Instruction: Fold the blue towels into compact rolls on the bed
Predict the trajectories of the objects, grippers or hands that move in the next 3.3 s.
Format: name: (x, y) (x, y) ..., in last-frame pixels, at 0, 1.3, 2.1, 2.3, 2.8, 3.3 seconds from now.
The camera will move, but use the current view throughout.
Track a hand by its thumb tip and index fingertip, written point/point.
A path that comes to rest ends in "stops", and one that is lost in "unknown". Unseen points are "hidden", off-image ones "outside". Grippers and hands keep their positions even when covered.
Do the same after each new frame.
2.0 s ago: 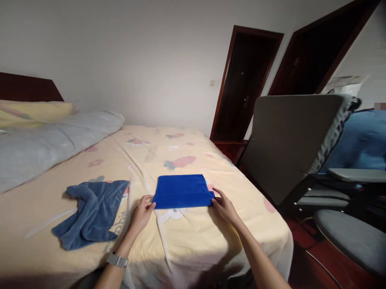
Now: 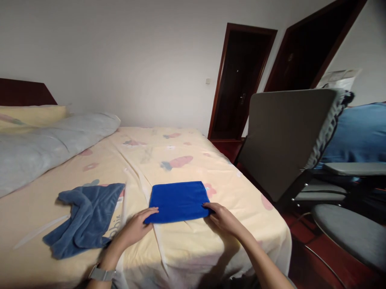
bright blue towel: (179, 201) (180, 201) (178, 188) (177, 188) (177, 188) (188, 202)
left hand: (150, 222)/(160, 211) (164, 217)/(173, 202) (153, 189)/(152, 185) (160, 191)/(162, 185) (157, 196)/(165, 188) (159, 198)/(161, 196)
right hand: (214, 215)/(202, 204) (194, 217)/(187, 201) (204, 185)/(206, 181) (197, 188)/(194, 178) (204, 192)/(197, 184) (216, 192)/(213, 189)

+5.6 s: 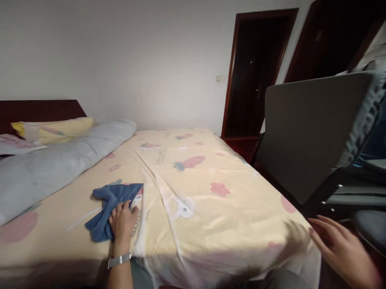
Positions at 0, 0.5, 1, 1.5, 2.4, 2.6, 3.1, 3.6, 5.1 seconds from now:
gray-blue towel with white lettering: (112, 207) (106, 209) (172, 229) (189, 236) (181, 246) (179, 243) (174, 276) (198, 271) (186, 212)
left hand: (135, 206)/(131, 202) (123, 213)/(123, 214) (216, 254)/(215, 249) (164, 204)/(165, 200) (155, 207)/(154, 205) (142, 191)/(142, 192) (104, 218)/(107, 211) (125, 207)/(131, 199) (153, 190)/(151, 188)
right hand: (295, 224)/(293, 219) (186, 216)/(185, 220) unknown

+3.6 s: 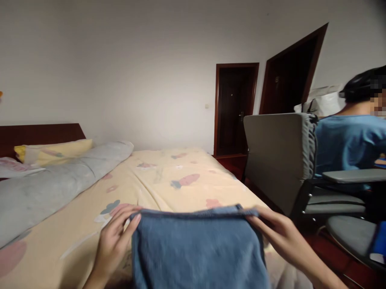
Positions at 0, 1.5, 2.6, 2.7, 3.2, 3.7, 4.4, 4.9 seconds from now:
gray-blue towel with white lettering: (198, 250) (187, 221) (182, 200) (183, 206) (186, 215) stops
left hand: (140, 214)/(143, 208) (158, 204)/(155, 203) (158, 232)/(161, 230) (155, 240)/(158, 239) (155, 249)/(156, 252) (157, 243)/(156, 246) (156, 247)/(159, 243) (161, 261)/(166, 250)
right hand: (244, 213)/(238, 213) (209, 193)/(213, 199) (219, 221)/(215, 222) (222, 228)/(219, 230) (225, 242)/(223, 243) (222, 233)/(224, 239) (222, 238)/(224, 233) (229, 258)/(213, 242)

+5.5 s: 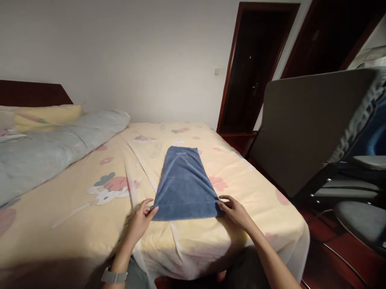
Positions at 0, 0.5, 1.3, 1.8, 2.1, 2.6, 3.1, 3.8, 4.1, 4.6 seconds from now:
gray-blue towel with white lettering: (185, 185) (184, 184) (186, 194) (186, 191) (186, 191) (185, 189) (184, 182) (184, 184) (185, 188) (186, 194)
left hand: (156, 207)/(154, 201) (155, 209)/(152, 201) (155, 223)/(160, 224) (174, 234)/(182, 221) (174, 235)/(182, 219) (157, 221)/(162, 218) (155, 203)/(152, 213) (157, 197)/(153, 204) (155, 206)/(150, 208) (157, 219)/(157, 218)
right hand: (219, 203)/(218, 199) (221, 203)/(221, 198) (227, 216)/(222, 215) (210, 226)/(202, 215) (214, 230)/(204, 214) (224, 210)/(217, 208) (220, 200)/(218, 202) (217, 194)/(220, 199) (223, 200)/(224, 199) (227, 216)/(221, 213)

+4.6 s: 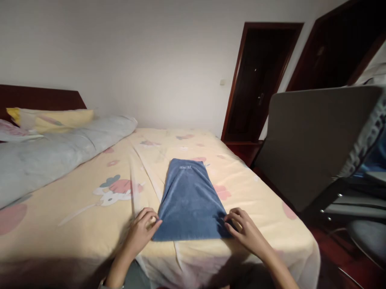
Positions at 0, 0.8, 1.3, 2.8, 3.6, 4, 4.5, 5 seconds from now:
gray-blue towel with white lettering: (189, 201) (189, 192) (189, 189) (189, 204) (189, 192) (188, 192) (190, 206) (188, 207)
left hand: (160, 225)/(159, 224) (159, 211)/(157, 220) (160, 204)/(159, 207) (160, 241)/(167, 225) unknown
right hand: (230, 227)/(224, 224) (224, 207)/(223, 209) (221, 200)/(222, 199) (231, 237)/(219, 220) (220, 199)/(219, 202) (221, 198)/(218, 196) (226, 214)/(223, 209) (202, 196)/(197, 193)

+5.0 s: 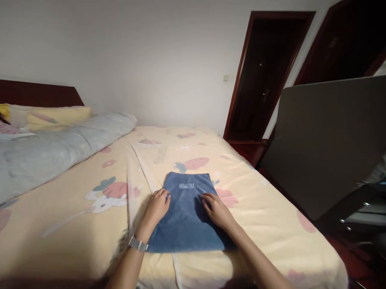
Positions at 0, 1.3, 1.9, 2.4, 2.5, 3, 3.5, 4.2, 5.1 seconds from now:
gray-blue towel with white lettering: (189, 214) (190, 199) (190, 198) (188, 198) (190, 202) (196, 222) (196, 224) (196, 219) (191, 204)
left hand: (170, 197)/(173, 195) (155, 209)/(157, 207) (159, 205)/(156, 203) (160, 204)/(158, 203) (160, 207)/(158, 205) (159, 213)/(158, 210) (174, 195)/(170, 195) (166, 193)/(171, 191) (160, 209)/(156, 202)
right hand: (205, 201)/(200, 198) (229, 205)/(225, 204) (227, 204)/(225, 200) (223, 200)/(225, 200) (226, 202)/(229, 201) (236, 215)/(237, 217) (215, 189)/(216, 192) (221, 190)/(221, 188) (229, 207)/(229, 198)

